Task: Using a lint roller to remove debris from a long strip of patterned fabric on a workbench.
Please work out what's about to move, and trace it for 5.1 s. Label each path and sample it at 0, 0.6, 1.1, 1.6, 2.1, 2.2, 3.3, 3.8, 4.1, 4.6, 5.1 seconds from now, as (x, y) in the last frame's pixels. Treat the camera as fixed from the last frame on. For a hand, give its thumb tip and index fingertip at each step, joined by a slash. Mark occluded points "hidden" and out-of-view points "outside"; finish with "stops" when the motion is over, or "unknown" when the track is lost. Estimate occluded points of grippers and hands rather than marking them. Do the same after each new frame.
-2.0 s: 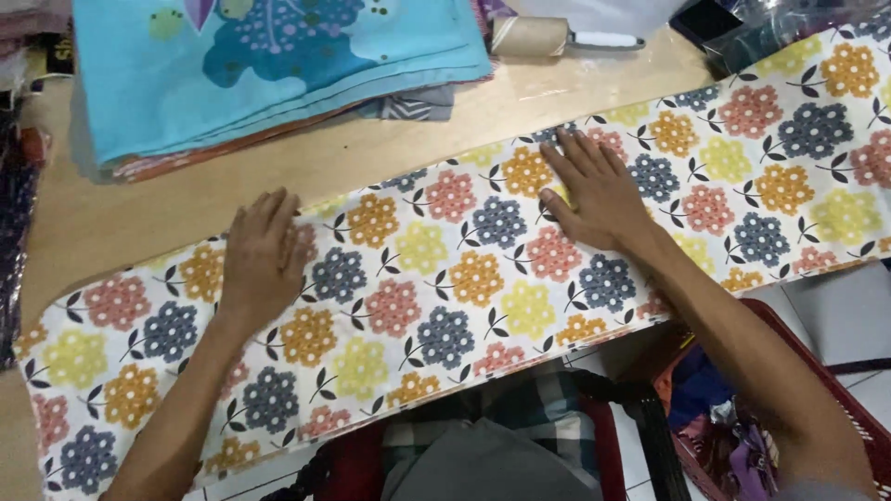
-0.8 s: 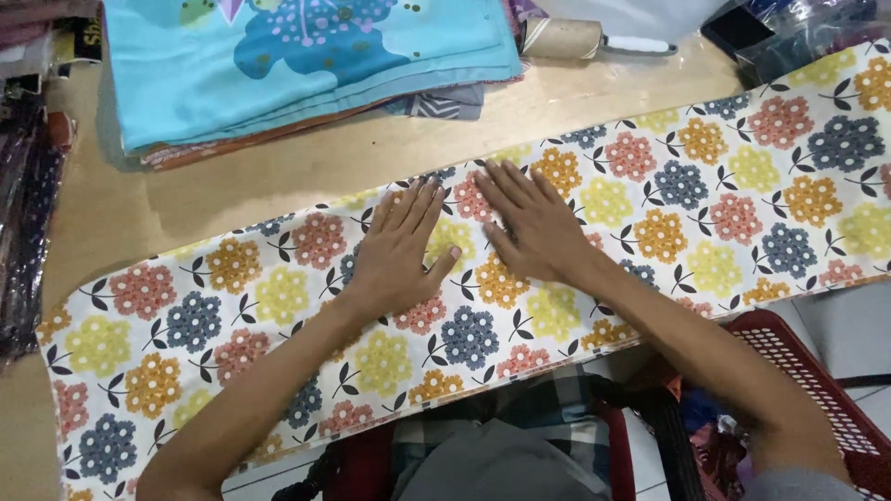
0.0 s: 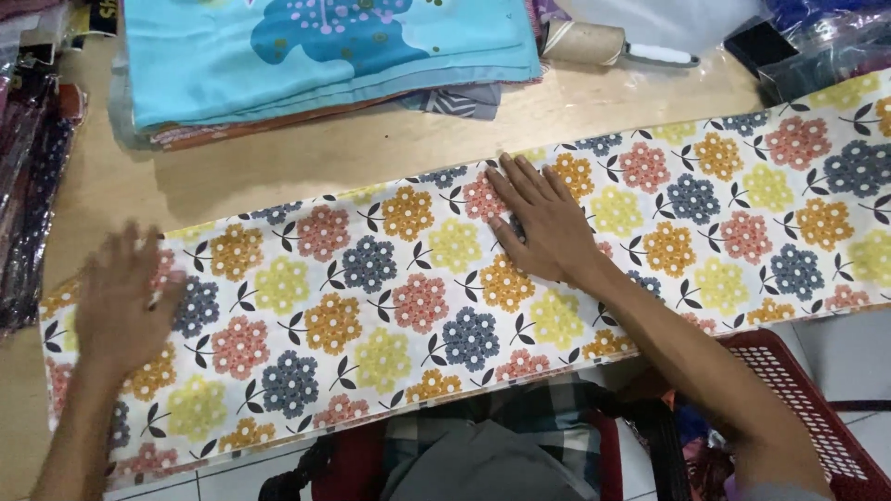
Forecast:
left hand: (180, 269)/(151, 221) (136, 281)/(123, 257) (75, 270)/(49, 267) (275, 275)/(261, 226) (142, 265)/(111, 226) (178, 271)/(156, 254) (203, 377)/(170, 335) (401, 417)/(410, 382) (398, 408)/(401, 394) (399, 415)/(400, 393) (362, 419)/(374, 406)
right hand: (488, 217)/(488, 165) (488, 220)/(486, 166) (486, 216)/(486, 165) (490, 217)/(488, 167) (489, 217)/(488, 165) (490, 217)/(489, 165) (561, 347)/(542, 302) (588, 374)/(568, 347) (585, 371)/(574, 353) (581, 379)/(578, 360) (568, 378)/(559, 320)

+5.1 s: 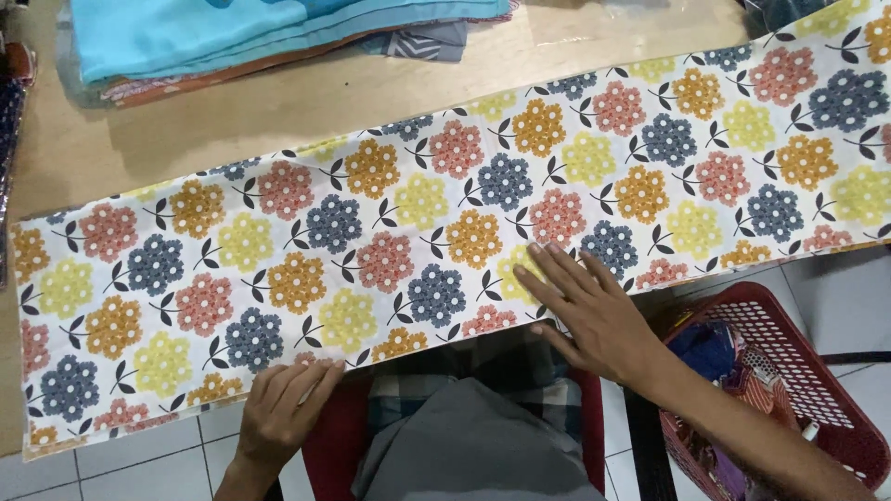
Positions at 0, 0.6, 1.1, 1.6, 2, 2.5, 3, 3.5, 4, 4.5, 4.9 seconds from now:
lint roller with white handle: outside outside outside outside outside outside outside outside outside (553, 57) (482, 261)
left hand: (329, 377)/(339, 364) (326, 185)/(320, 165) (355, 137)/(340, 141) (258, 167)/(238, 170) (123, 164)/(115, 215) (65, 164)/(69, 198) (135, 167)/(77, 145) (400, 205)/(390, 154) (246, 251)/(221, 198) (90, 325)/(48, 291) (377, 379)/(375, 356)
right hand: (530, 329)/(517, 269) (463, 188)/(455, 142) (431, 114)/(445, 105) (422, 119)/(443, 113) (426, 120)/(444, 116) (428, 117)/(440, 109) (440, 232)/(430, 167) (522, 108)/(521, 73) outside (577, 100)/(587, 82) (513, 315)/(516, 294)

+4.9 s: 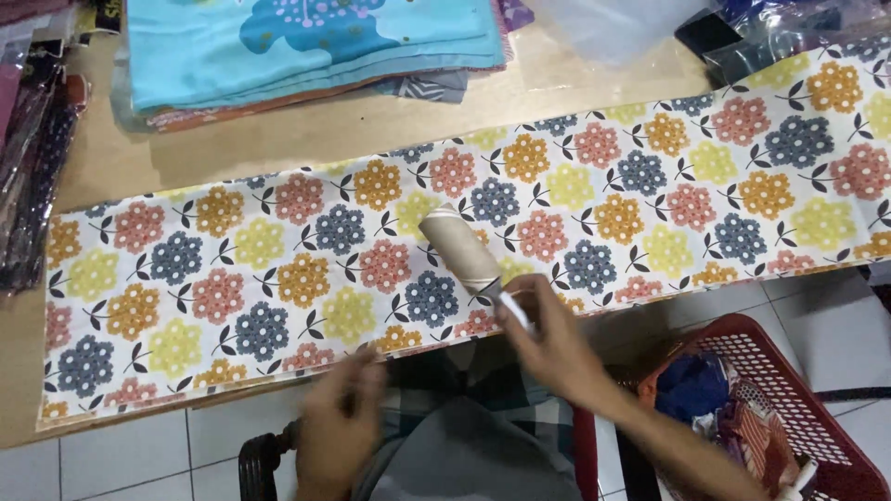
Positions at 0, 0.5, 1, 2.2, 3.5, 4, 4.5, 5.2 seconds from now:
lint roller with white handle: (473, 264) (429, 299) (436, 291) (441, 300) (157, 330) (66, 365) (105, 365) (409, 331)
left hand: (373, 371)/(373, 351) (454, 371)/(461, 381) (466, 361)/(444, 364) (458, 351)/(436, 369) (176, 367)/(162, 412) (98, 409)/(54, 444) (149, 411)/(134, 434) (413, 378)/(397, 388)
right hand: (500, 313)/(503, 296) (499, 378)/(484, 340) (559, 245)/(555, 219) (526, 232)/(525, 192) (526, 232)/(525, 194) (526, 235)/(527, 194) (555, 217)/(562, 176) (522, 225)/(525, 184)

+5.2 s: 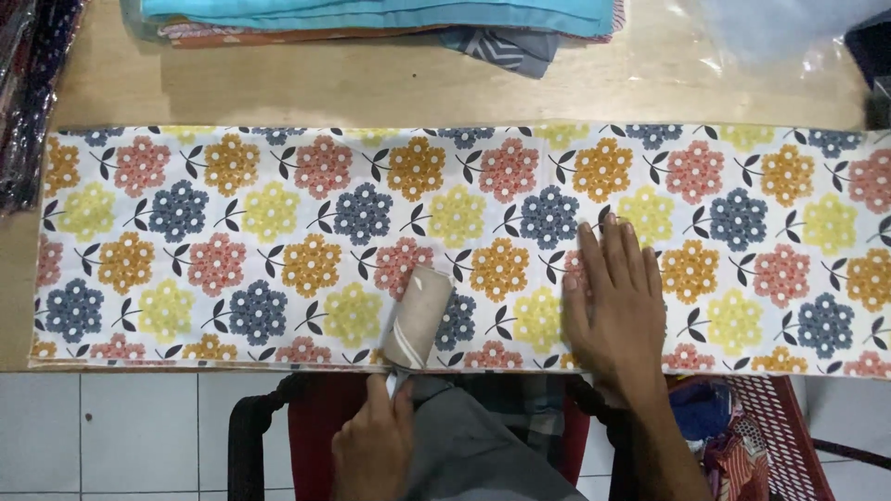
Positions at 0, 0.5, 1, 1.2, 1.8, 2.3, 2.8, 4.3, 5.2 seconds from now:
lint roller with white handle: (414, 335) (326, 324) (250, 314) (177, 308) (52, 323) (17, 327) (387, 350) (320, 317) (210, 297)
left hand: (408, 389)/(389, 393) (334, 369)/(302, 369) (257, 366)/(227, 377) (197, 359)/(171, 384) (78, 362)/(55, 396) (29, 354)/(41, 360) (383, 403)/(384, 421) (326, 355)/(296, 354) (222, 338)/(195, 373)

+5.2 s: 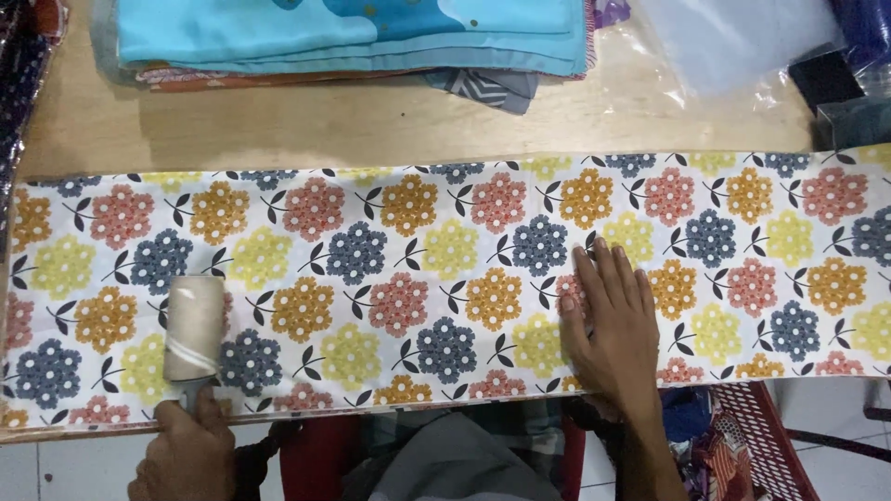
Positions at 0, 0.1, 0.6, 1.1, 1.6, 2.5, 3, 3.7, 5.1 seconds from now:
lint roller with white handle: (194, 347) (176, 346) (74, 353) (15, 357) (140, 369) (420, 368) (364, 362) (217, 350) (6, 365)
left hand: (209, 389)/(181, 430) (193, 389)/(163, 432) (103, 392)/(74, 440) (44, 394)/(14, 438) (158, 418)/(164, 444) (419, 417)/(398, 434) (368, 406)/(345, 424) (227, 392)/(205, 420) (32, 396)/(28, 441)

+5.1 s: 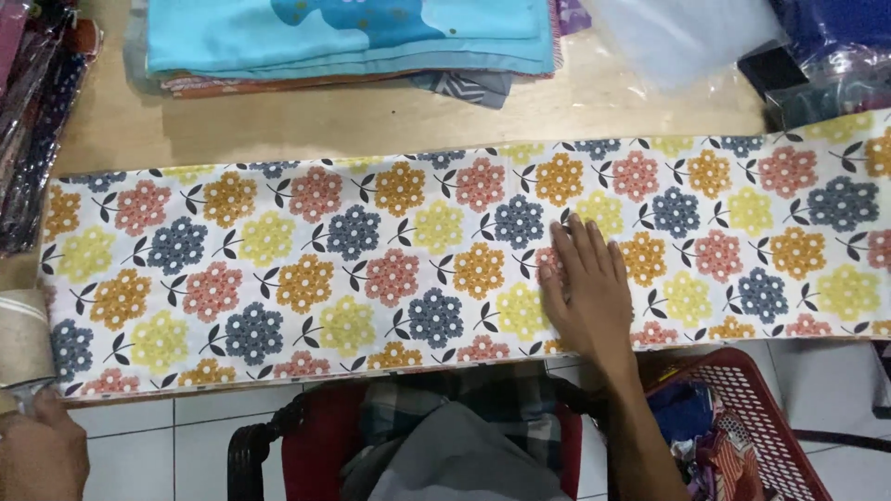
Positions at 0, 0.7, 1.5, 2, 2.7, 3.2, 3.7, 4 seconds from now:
lint roller with white handle: (22, 356) (9, 366) (450, 352) (390, 347) (301, 337) (166, 357) (117, 370) (62, 380)
left hand: (44, 386)/(37, 430) (34, 397)/(35, 433) (445, 399)/(432, 415) (398, 387)/(390, 407) (311, 381)/(307, 403) (172, 397)/(184, 430) (124, 407)/(135, 442) (72, 419)/(89, 461)
right hand: (545, 267)/(554, 221) (600, 270)/(642, 216) (581, 264)/(611, 223) stops

